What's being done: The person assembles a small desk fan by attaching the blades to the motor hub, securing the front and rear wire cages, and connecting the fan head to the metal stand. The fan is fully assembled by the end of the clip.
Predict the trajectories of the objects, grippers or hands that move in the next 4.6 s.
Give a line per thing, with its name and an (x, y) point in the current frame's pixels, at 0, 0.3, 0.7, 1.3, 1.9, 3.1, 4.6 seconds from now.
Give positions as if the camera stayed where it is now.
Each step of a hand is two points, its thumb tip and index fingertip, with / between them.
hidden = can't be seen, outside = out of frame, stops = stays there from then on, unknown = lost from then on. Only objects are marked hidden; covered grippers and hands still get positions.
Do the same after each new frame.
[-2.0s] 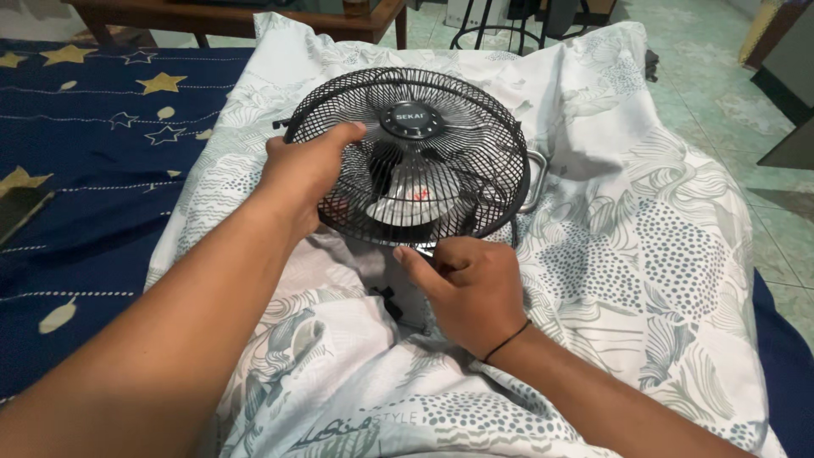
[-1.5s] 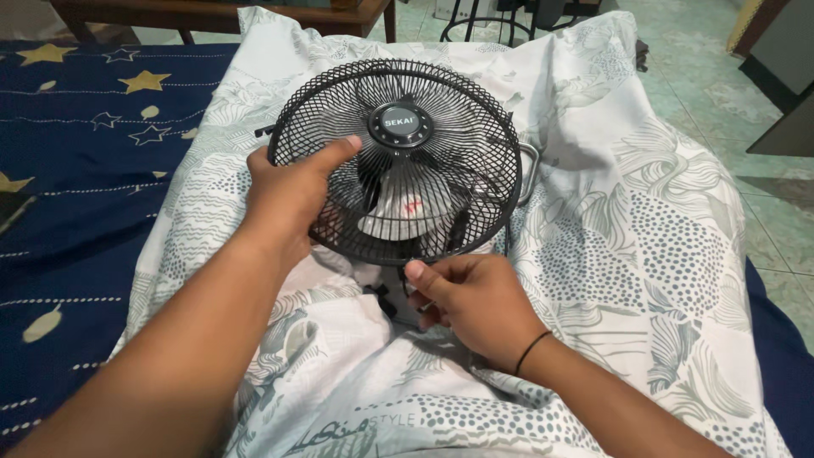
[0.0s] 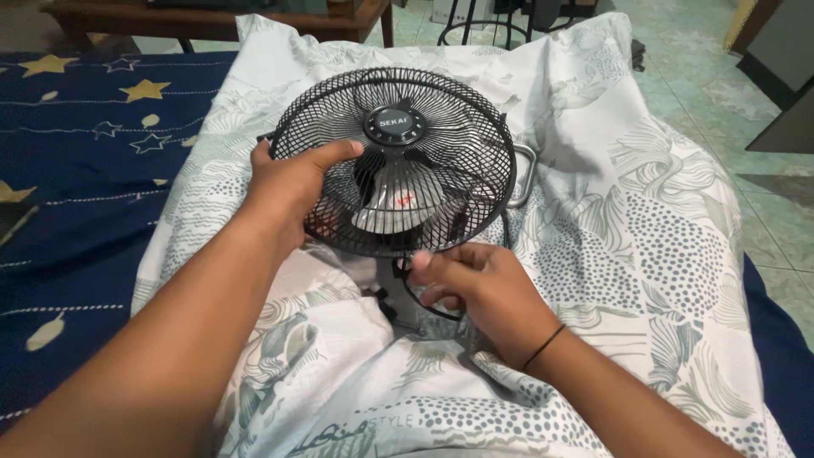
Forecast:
black desk fan head with wire cage: (392, 163) (388, 154) (402, 160) (403, 185) (402, 188) (404, 188) (399, 183)
left hand: (357, 151)/(263, 148) (350, 137)/(267, 137) (354, 135)/(336, 150) (352, 171)/(310, 146) (349, 167)/(299, 144) (357, 181)/(287, 145) (354, 181)/(302, 144)
right hand: (422, 265)/(425, 274) (408, 271)/(462, 257) (411, 270)/(508, 192) (453, 242)/(532, 212) (464, 243)/(526, 213) (414, 325)/(547, 204) (402, 315)/(527, 192)

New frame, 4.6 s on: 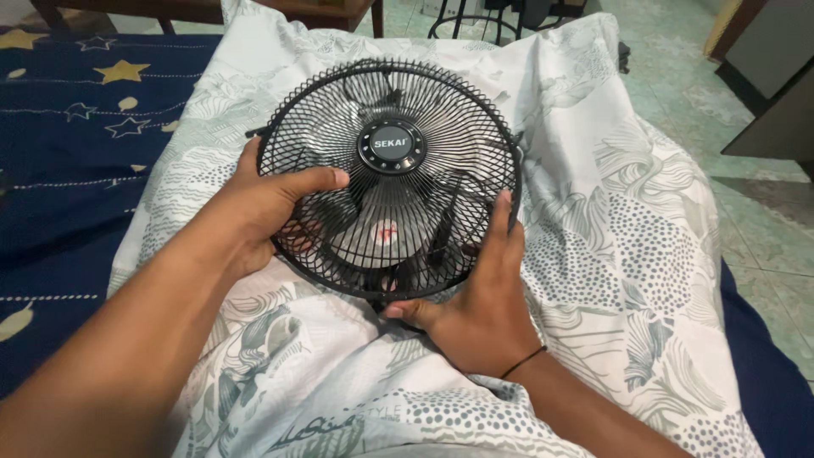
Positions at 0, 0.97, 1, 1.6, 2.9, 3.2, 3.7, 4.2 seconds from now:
black desk fan head with wire cage: (389, 181) (447, 211) (446, 212) (457, 218) (461, 214) (453, 186) (427, 198) (424, 208)
left hand: (343, 178)/(288, 137) (390, 134)/(408, 170) (397, 134)/(417, 171) (400, 156)/(411, 201) (399, 166)/(385, 178) (387, 132)/(317, 108) (378, 113)/(337, 90) outside/(404, 45)
right hand: (390, 317)/(519, 193) (465, 266)/(552, 245) (459, 274)/(544, 246) (648, 49)/(536, 116) (610, 67)/(532, 140) (593, 85)/(544, 135) (537, 90)/(475, 121) (536, 99)/(471, 137)

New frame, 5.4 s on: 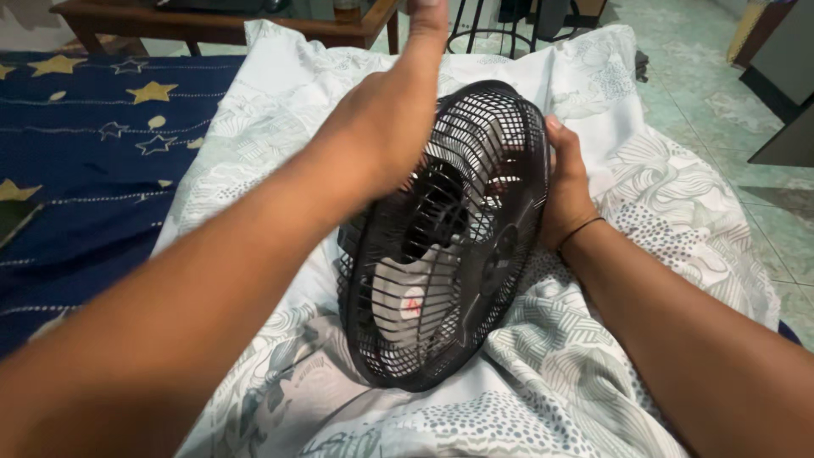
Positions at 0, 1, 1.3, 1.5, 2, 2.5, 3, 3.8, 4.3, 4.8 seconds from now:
black desk fan head with wire cage: (443, 237) (416, 219) (422, 192) (430, 211) (419, 220) (420, 223) (422, 223) (422, 220) (444, 203) (435, 203)
left hand: (418, 9)/(423, 100) (318, 117)/(315, 131) (280, 129)/(311, 140) (295, 142)/(335, 151) (317, 122)/(369, 161) (310, 76)/(370, 143) (336, 177)/(361, 195) (319, 157)/(340, 187) (382, 199)/(354, 185) (443, 116)/(389, 61)
right hand: (561, 124)/(507, 149) (529, 146)/(499, 170) (543, 118)/(523, 145) (555, 134)/(526, 162) (527, 151)/(494, 171) (559, 106)/(487, 166) (540, 156)/(513, 183) (539, 164)/(518, 183) (512, 150)/(537, 104) (543, 153)/(523, 144)

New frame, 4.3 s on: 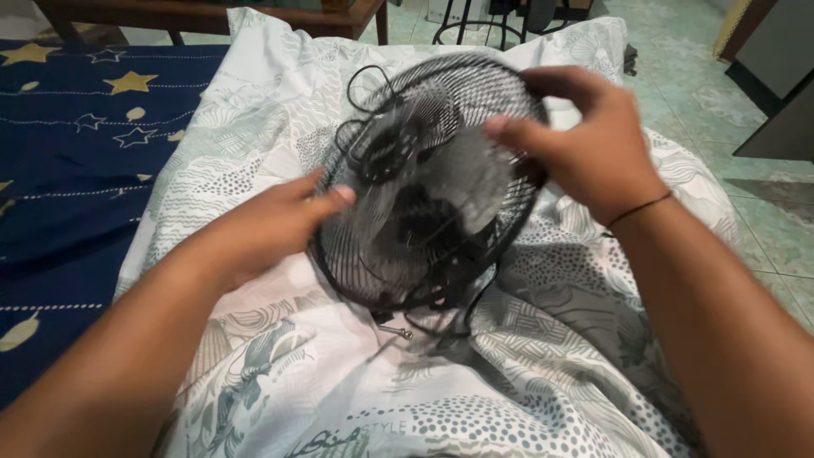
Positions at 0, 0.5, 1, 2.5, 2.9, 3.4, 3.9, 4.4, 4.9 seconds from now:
black desk fan head with wire cage: (426, 187) (417, 188) (412, 185) (413, 154) (383, 112) (393, 113) (395, 117) (386, 136) (397, 145)
long silver bolt: (394, 331) (394, 331) (394, 331) (394, 331) (394, 331) (394, 331) (431, 264) (478, 179) (466, 208)
small silver washer: (404, 333) (404, 333) (404, 333) (404, 333) (404, 333) (404, 333) (434, 277) (474, 200) (455, 233)
left hand: (362, 183)/(334, 170) (420, 92)/(363, 34) (454, 146)/(378, 16) (399, 236)/(344, 137) (380, 179)/(323, 94) (366, 171)/(309, 113) (364, 177)/(307, 127) (353, 222)/(295, 149) (471, 253)/(460, 230)
right hand: (495, 130)/(520, 83) (526, 133)/(507, 126) (527, 131)/(489, 149) (468, 177)/(468, 209) (479, 142)/(487, 137) (466, 208)/(464, 213) (406, 339)/(414, 325) (487, 192)/(483, 201) (474, 221)/(468, 231)

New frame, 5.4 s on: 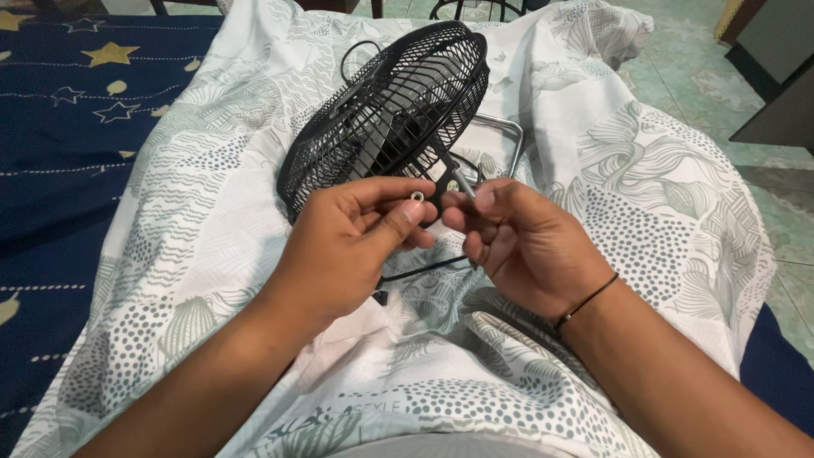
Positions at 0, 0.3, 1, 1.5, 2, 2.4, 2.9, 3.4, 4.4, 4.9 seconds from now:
black desk fan head with wire cage: (385, 122) (385, 122) (385, 122) (385, 122) (385, 122) (383, 121) (399, 126) (437, 122) (391, 109) (405, 120)
long silver bolt: (464, 186) (470, 181) (479, 185) (487, 200) hidden hidden hidden hidden hidden hidden
small silver washer: (417, 197) (423, 211) (476, 233) (514, 249) hidden hidden hidden hidden hidden hidden
left hand: (417, 209)/(431, 192) (426, 224)/(432, 207) (481, 226)/(481, 222) (434, 183)/(444, 156) (280, 152)/(324, 257) (343, 170)/(286, 222) (298, 173)/(304, 210) (380, 231)/(384, 207) (341, 186)/(378, 204) (428, 220)/(426, 232)
right hand: (486, 195)/(477, 200) (485, 197)/(461, 185) (484, 202)/(452, 203) (501, 196)/(471, 185) (531, 94)/(530, 130) (462, 47)/(470, 107) (492, 33)/(473, 100) (565, 51)/(503, 77) (557, 72)/(480, 83) outside/(494, 57)

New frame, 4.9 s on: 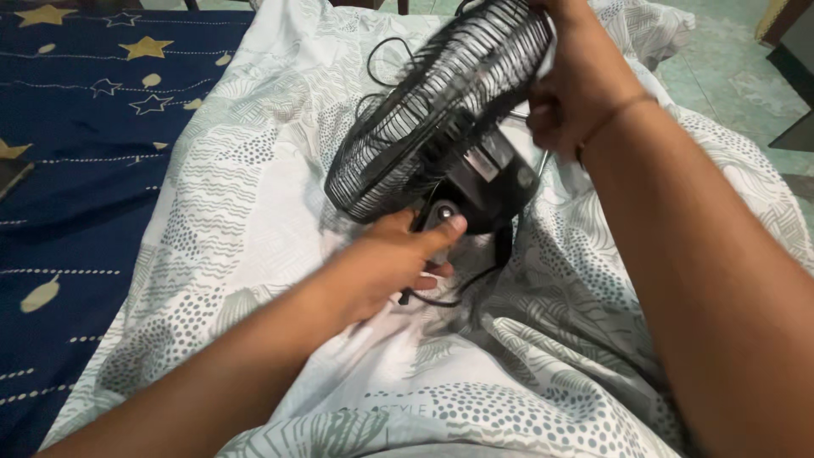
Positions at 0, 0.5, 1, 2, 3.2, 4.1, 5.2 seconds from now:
black desk fan head with wire cage: (439, 121) (338, 104) (338, 97) (407, 138) (380, 92) (416, 99) (413, 97)
bent chrome tube fan stand: (534, 146) (534, 146) (534, 146) (534, 146) (582, 94) (494, 268) (484, 187)
left hand: (455, 223)/(450, 234) (381, 158)/(415, 168) (393, 139)/(419, 176) (443, 141)/(407, 178) (306, 89)/(328, 123) (358, 103)/(380, 138) (357, 87)/(376, 125)
right hand: outside/(530, 56) (550, 29)/(507, 63) (472, 55)/(471, 130) (538, 111)/(538, 135) (666, 56)/(652, 54) (499, 325)/(516, 387) (387, 333)/(372, 327)

